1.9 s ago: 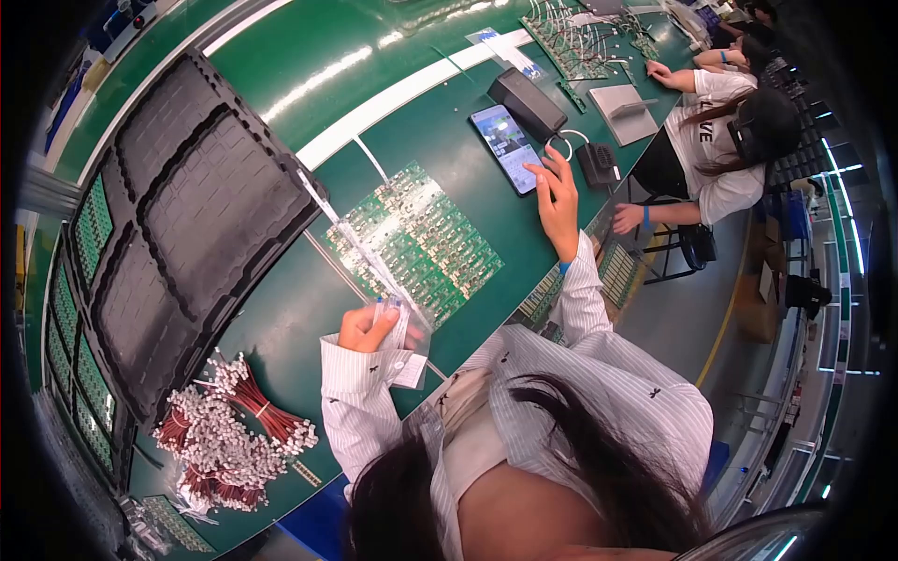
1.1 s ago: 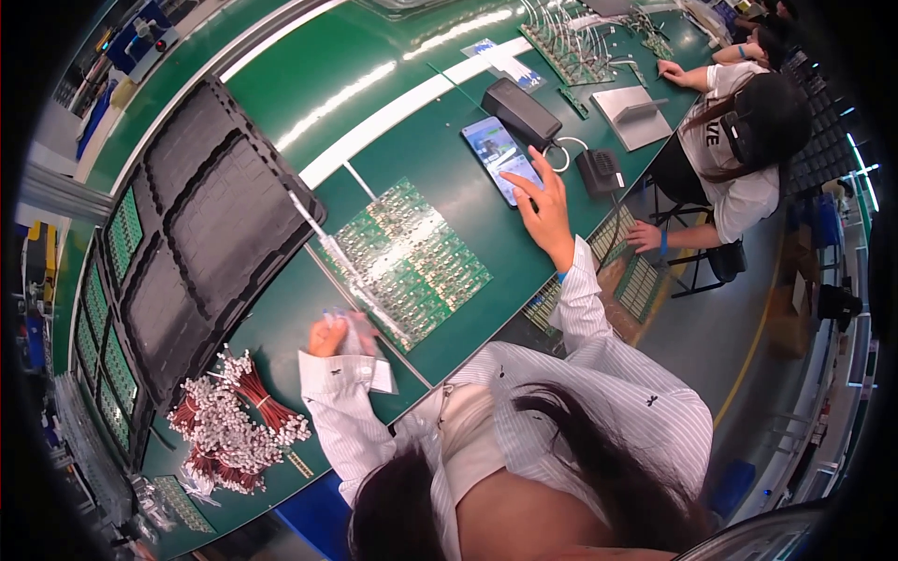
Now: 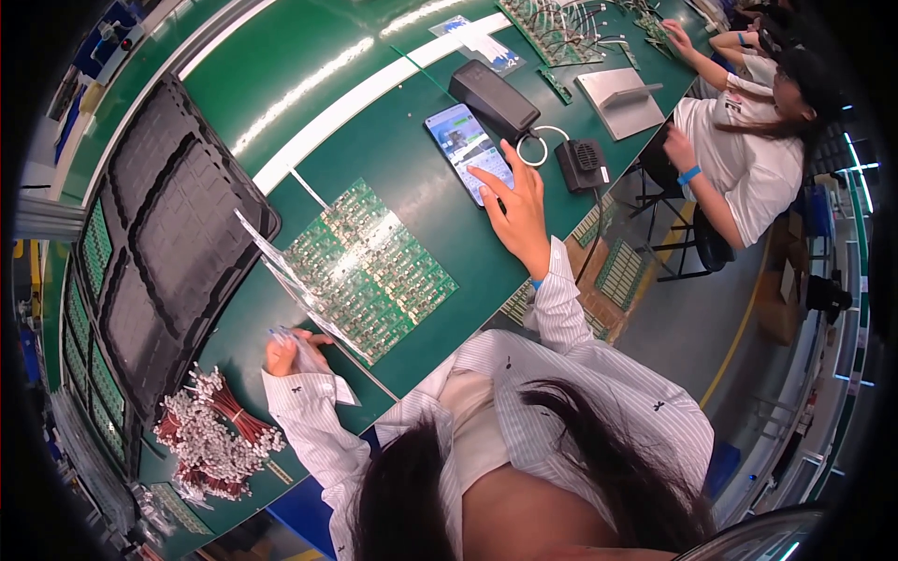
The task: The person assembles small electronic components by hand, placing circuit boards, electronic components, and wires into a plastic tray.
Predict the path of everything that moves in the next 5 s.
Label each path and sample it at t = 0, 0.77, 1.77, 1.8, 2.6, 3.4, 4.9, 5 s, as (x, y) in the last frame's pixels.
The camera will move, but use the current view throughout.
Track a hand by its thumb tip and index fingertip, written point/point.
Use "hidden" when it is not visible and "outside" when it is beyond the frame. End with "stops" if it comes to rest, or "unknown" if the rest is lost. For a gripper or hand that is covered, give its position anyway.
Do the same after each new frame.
clear plastic bag with bunch of white ribbon cables: (310, 359) (313, 355) (319, 342) (319, 342) (324, 342) (342, 361) stops
left hand: (284, 344)/(304, 335) (292, 338)/(312, 329) (300, 326)/(322, 318) (301, 326)/(323, 318) (304, 325)/(329, 312) (327, 347)/(347, 352) (334, 349)/(356, 345) (336, 349)/(358, 345)
right hand: (488, 189)/(478, 172) (495, 175)/(502, 150) (521, 168)/(529, 149) (522, 167)/(530, 149) (488, 193)/(530, 153) (324, 340)/(324, 335) (335, 331)/(332, 326) (336, 327)/(334, 322)

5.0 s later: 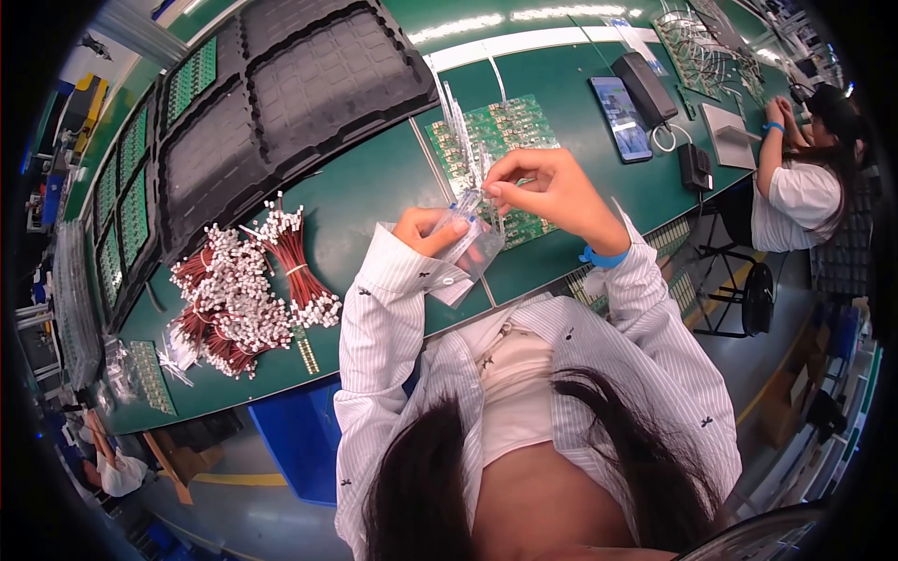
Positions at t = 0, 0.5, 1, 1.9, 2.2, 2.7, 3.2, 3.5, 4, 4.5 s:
white ribbon cable with blue tips: hidden (485, 210) (502, 203) (538, 224) (542, 203) (548, 170) (553, 140) (557, 142) (554, 142) (538, 163)
left hand: (466, 223)/(480, 234) (468, 226)/(476, 246) (474, 236)/(477, 259) (462, 226)/(472, 240) (456, 221)/(469, 232) stops
right hand: (495, 189)/(489, 187) (510, 204)/(510, 201) (540, 210)/(536, 197) (577, 199)/(580, 195) (580, 180)/(584, 175) (573, 142)/(576, 140) (524, 140)/(524, 135) (527, 137)/(528, 133) (528, 137)/(528, 133) (532, 143)/(519, 132)

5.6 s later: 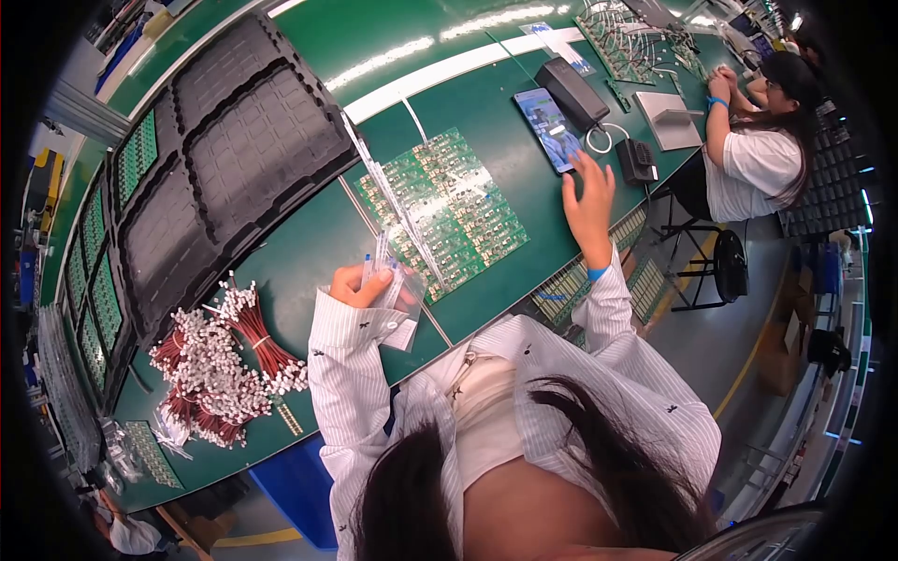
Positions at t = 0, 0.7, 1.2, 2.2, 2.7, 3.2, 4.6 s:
clear plastic bag with bunch of white ribbon cables: (394, 288) (409, 296) (411, 298) (411, 299) (409, 298) (400, 292) (395, 289)
white ribbon cable with blue tips: hidden hidden hidden (422, 250) (432, 239) hidden (463, 175)
left hand: (391, 271)/(407, 275) (409, 279)/(422, 292) (409, 281)/(420, 294) (409, 282)/(422, 289) (408, 280)/(421, 289) (396, 276)/(413, 281) (394, 268)/(411, 274)
right hand: (570, 176)/(579, 153) (427, 247)/(424, 234) (437, 240)/(431, 237) (450, 230)/(446, 225) (473, 233)/(475, 225) (502, 220)/(503, 215) (464, 182)/(462, 175)

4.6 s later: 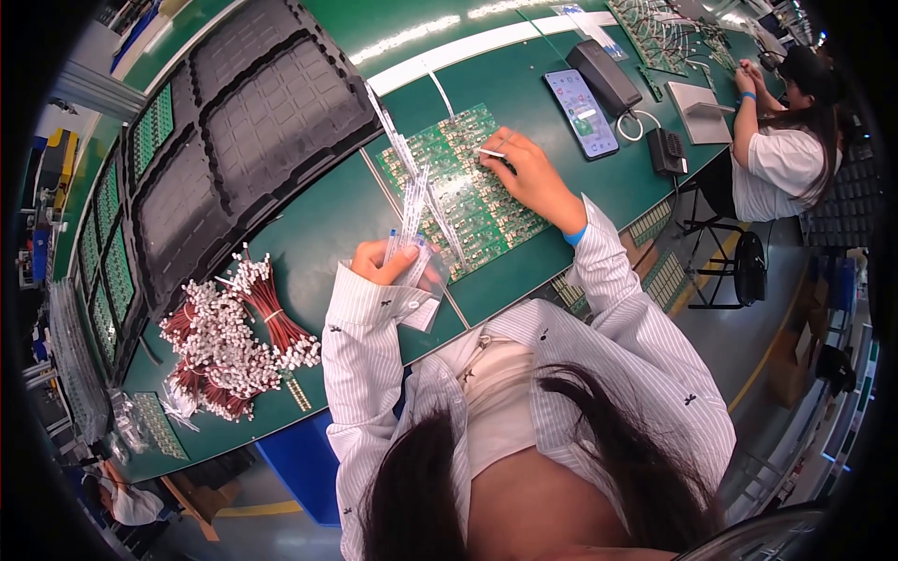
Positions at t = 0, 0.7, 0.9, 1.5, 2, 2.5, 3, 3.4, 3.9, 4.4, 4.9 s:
clear plastic bag with bunch of white ribbon cables: (414, 266) (417, 267) (417, 267) (418, 266) (420, 269) (430, 275) (431, 279) (429, 279) (422, 276) (416, 272) (416, 268)
white ribbon cable with blue tips: (490, 153) (491, 153) (497, 190) (487, 132) (489, 143) hidden hidden hidden (481, 150) (481, 150) hidden
white ribbon cable with blue tips: hidden hidden hidden hidden hidden hidden (462, 284) (501, 236) (508, 185) (511, 156) (512, 137)
left hand: (414, 245)/(431, 252) (417, 249)/(433, 253) (417, 249)/(433, 253) (418, 249)/(434, 256) (420, 253)/(437, 261) (430, 260)/(445, 266) (433, 265)/(448, 272) (431, 264)/(442, 274) (421, 261)/(432, 273) (415, 257)/(428, 265) (416, 250)/(431, 256)
right hand: (491, 161)/(489, 153) (491, 170)/(488, 164) (490, 168)/(491, 162) (489, 166)/(490, 160) (490, 166)/(491, 161) (500, 172)/(503, 166) (492, 200)/(488, 197) (526, 219)/(525, 210) (541, 230)/(539, 221) (549, 206)/(549, 198) (499, 178)/(499, 172)

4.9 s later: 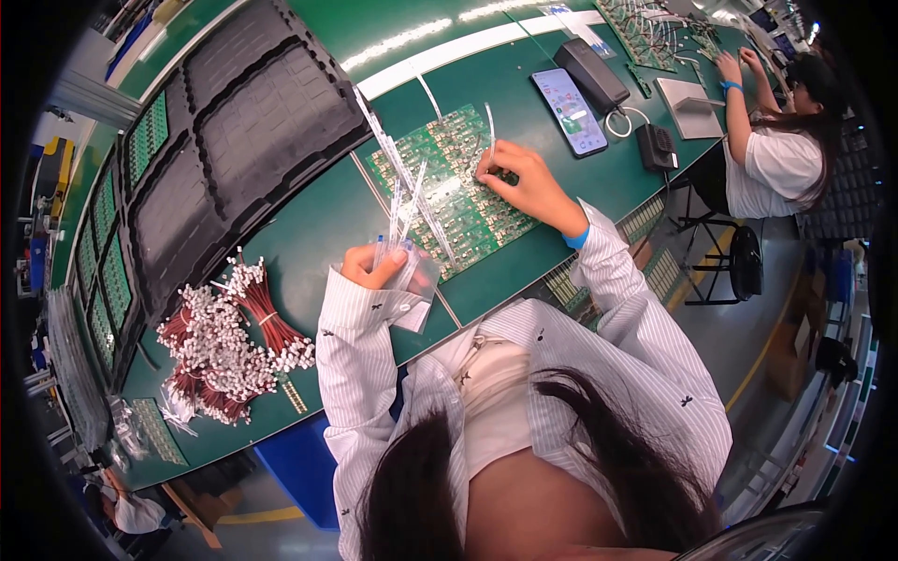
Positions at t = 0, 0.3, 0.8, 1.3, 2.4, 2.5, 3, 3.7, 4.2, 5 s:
white ribbon cable with blue tips: (491, 135) (494, 159) (482, 141) (498, 209) (478, 159) stops
white ribbon cable with blue tips: hidden hidden hidden hidden hidden hidden (437, 232) (676, 178) (630, 132) (633, 118)
left hand: (405, 251)/(420, 257) (405, 252)/(421, 261) (407, 253)/(422, 262) (405, 253)/(421, 261) (403, 253)/(419, 260) (402, 253)/(418, 260) (418, 266)/(431, 273) (407, 257)/(419, 266) stops
right hand: (487, 178)/(486, 172) (486, 180)/(486, 174) (485, 180)/(484, 174) (488, 185)/(482, 177) (565, 103)/(566, 84) (565, 105)/(565, 85) (457, 201)/(452, 191) (603, 164)/(606, 160) (603, 157)/(603, 153) (609, 142)/(611, 143)

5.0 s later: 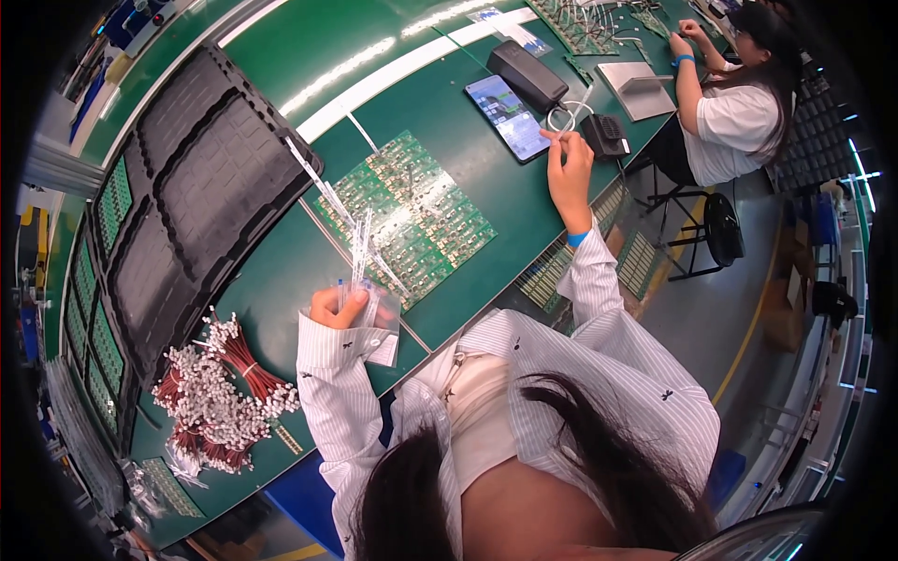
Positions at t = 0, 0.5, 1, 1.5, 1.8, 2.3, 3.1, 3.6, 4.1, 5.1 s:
white ribbon cable with blue tips: (577, 111) (566, 107) (543, 97) (553, 98) (550, 99) (572, 98) (545, 101) (550, 98) (575, 110) (552, 93)
right hand: (556, 140)/(558, 141) (548, 145)/(545, 144) (533, 137)/(534, 137) (542, 135)/(539, 134) (536, 139)/(535, 136) (547, 132)/(547, 131) (542, 141)/(541, 140) (537, 140)/(537, 136) (556, 139)/(559, 138) (535, 133)/(535, 134)

